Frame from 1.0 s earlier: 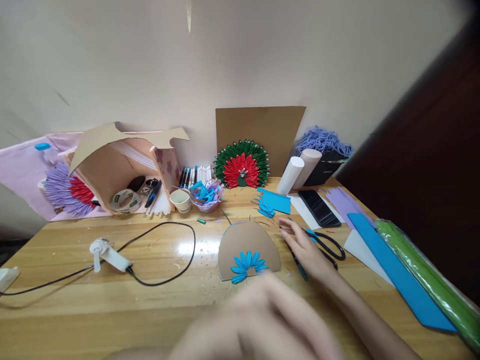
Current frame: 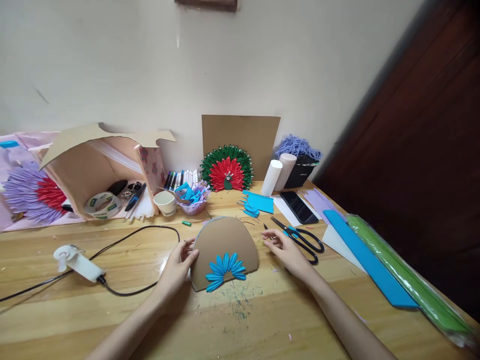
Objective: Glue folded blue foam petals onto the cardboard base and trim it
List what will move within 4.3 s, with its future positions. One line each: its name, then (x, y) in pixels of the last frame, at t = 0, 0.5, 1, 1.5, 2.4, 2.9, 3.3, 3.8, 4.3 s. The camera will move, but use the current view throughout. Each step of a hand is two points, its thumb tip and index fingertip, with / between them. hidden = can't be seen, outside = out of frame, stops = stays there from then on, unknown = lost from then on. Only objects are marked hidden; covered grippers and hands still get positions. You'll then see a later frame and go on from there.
rounded cardboard base with blue petals: (224, 252) (233, 229) (233, 231) (230, 226) stops
black scissors: (295, 235) (295, 235) (295, 235) (295, 235) (295, 235) (295, 235) (294, 232) (307, 220) (291, 218)
large cardboard offcut with curved cutouts: (86, 135) (86, 135) (86, 135) (86, 135) (84, 120) (132, 178) (153, 178) (181, 160) (164, 160)
left hand: (201, 248)/(200, 240) (215, 223)/(211, 218) (206, 236)/(209, 224) (200, 238)/(209, 231) (179, 219)/(187, 213) (172, 170)/(188, 171) (192, 167)/(204, 169) (205, 174)/(219, 184) (180, 165)/(192, 160)
right hand: (266, 241)/(262, 237) (288, 241)/(285, 239) (275, 237)/(272, 243) (255, 172)/(250, 170) (181, 123)/(184, 123) (260, 190)/(254, 193) (304, 245)/(302, 240) (298, 218)/(299, 227) (297, 213)/(275, 224)

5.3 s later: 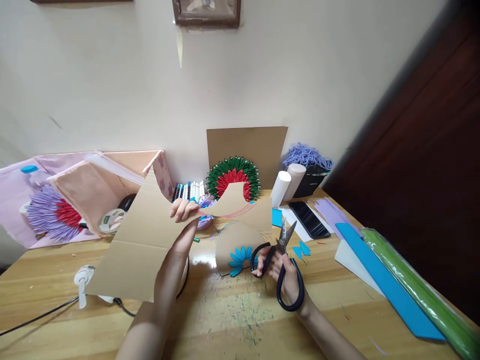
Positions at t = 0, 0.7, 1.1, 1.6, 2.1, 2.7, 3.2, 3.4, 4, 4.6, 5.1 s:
black scissors: (280, 254) (300, 244) (301, 218) (239, 277) (233, 264) (226, 267) (225, 268) (230, 270) (287, 264) (325, 259) (328, 271)
large cardboard offcut with curved cutouts: (143, 235) (152, 184) (171, 202) (162, 218) (174, 222) (100, 182) (140, 214) stops
small notched cardboard piece: hidden hidden hidden hidden hidden (245, 227) (245, 227) (245, 227) (245, 227) (256, 221) (254, 220)
left hand: (171, 205)/(170, 215) (198, 210)/(194, 207) (213, 207)/(215, 213) (211, 209)/(213, 212) (220, 217)/(221, 220) (150, 172)/(157, 179) (137, 169)/(141, 164) (125, 176)/(141, 177) (230, 247)/(223, 242) (248, 230)/(244, 210) (251, 228)/(246, 213)
right hand: (281, 250)/(264, 256) (276, 241)/(287, 240) (288, 213)/(284, 217) (244, 278)/(227, 289) (233, 258)/(226, 274) (230, 267)/(224, 285) (228, 270)/(223, 285) (233, 267)/(225, 282) unknown

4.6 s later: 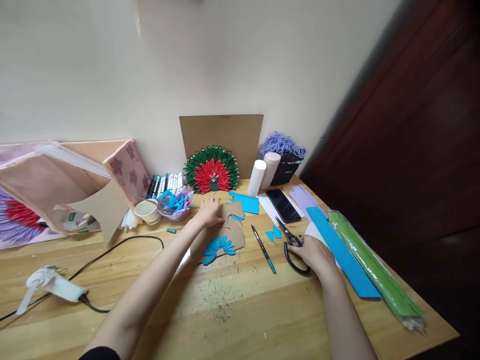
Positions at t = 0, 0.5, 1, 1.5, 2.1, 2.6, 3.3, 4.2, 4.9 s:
small notched cardboard piece: (231, 210) (230, 209) (220, 204) (211, 276) stops
black and green marker: (263, 249) (263, 249) (264, 229) (232, 236) (194, 245) (179, 240) (183, 232) stops
green marker cap: (172, 231) (172, 231) (172, 232) (173, 234) (183, 247) (171, 249) stops
left hand: (224, 219)/(221, 200) (227, 217)/(223, 203) (208, 199)/(205, 208) (167, 236)/(173, 236) (177, 249)/(183, 247) (166, 251)/(172, 255) (183, 284)/(190, 261) (193, 297)/(192, 263) (171, 266)/(177, 255)
right hand: (289, 244)/(297, 251) (269, 238)/(272, 238) (263, 234)/(257, 230) unknown

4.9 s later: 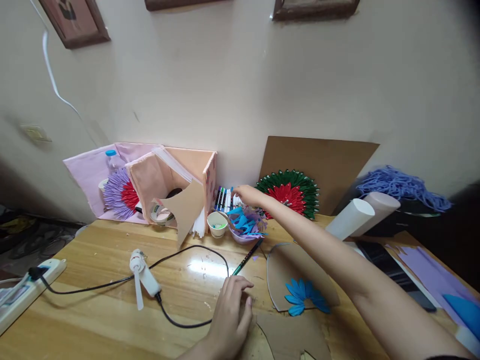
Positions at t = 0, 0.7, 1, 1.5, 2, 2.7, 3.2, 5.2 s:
left hand: (247, 301)/(255, 289) (243, 302)/(254, 293) (243, 301)/(255, 292) (244, 299)/(254, 290) (251, 299)/(258, 283) (256, 232)/(253, 219) (225, 217)/(228, 217) outside
right hand: (239, 196)/(232, 197) (229, 198)/(231, 196) (236, 197)/(237, 194) (238, 194)/(228, 194) (337, 224)/(323, 221) (340, 256)/(324, 253) (233, 197)/(220, 201) outside

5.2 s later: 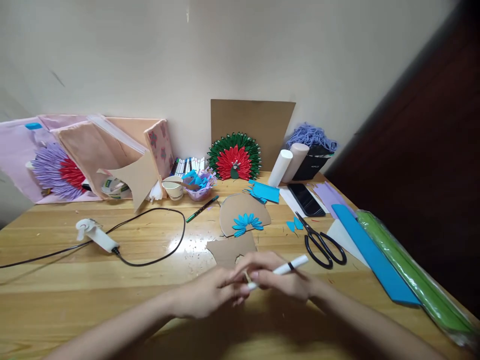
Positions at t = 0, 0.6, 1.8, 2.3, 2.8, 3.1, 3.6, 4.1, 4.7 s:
small notched cardboard piece: (231, 249) (227, 248) (199, 239) stops
white marker with black band: (279, 271) (248, 251) (230, 251) (232, 252) (234, 254) (239, 251) (240, 249) (240, 249) (231, 254)
left hand: (251, 280)/(242, 302) (230, 290)/(233, 291) (192, 266)/(200, 264) (193, 265)/(203, 262) (193, 266)/(200, 267) (194, 266)/(199, 268) (194, 265)/(200, 267) (194, 265)/(199, 267) (188, 266)/(193, 269)
right hand: (249, 274)/(235, 279) (236, 243)/(229, 243) (212, 258)/(213, 256) (214, 259)/(213, 259) (217, 263)/(215, 264) (221, 261)/(221, 263) (221, 260)/(222, 261) (222, 257)/(223, 258) (215, 252)/(214, 250)

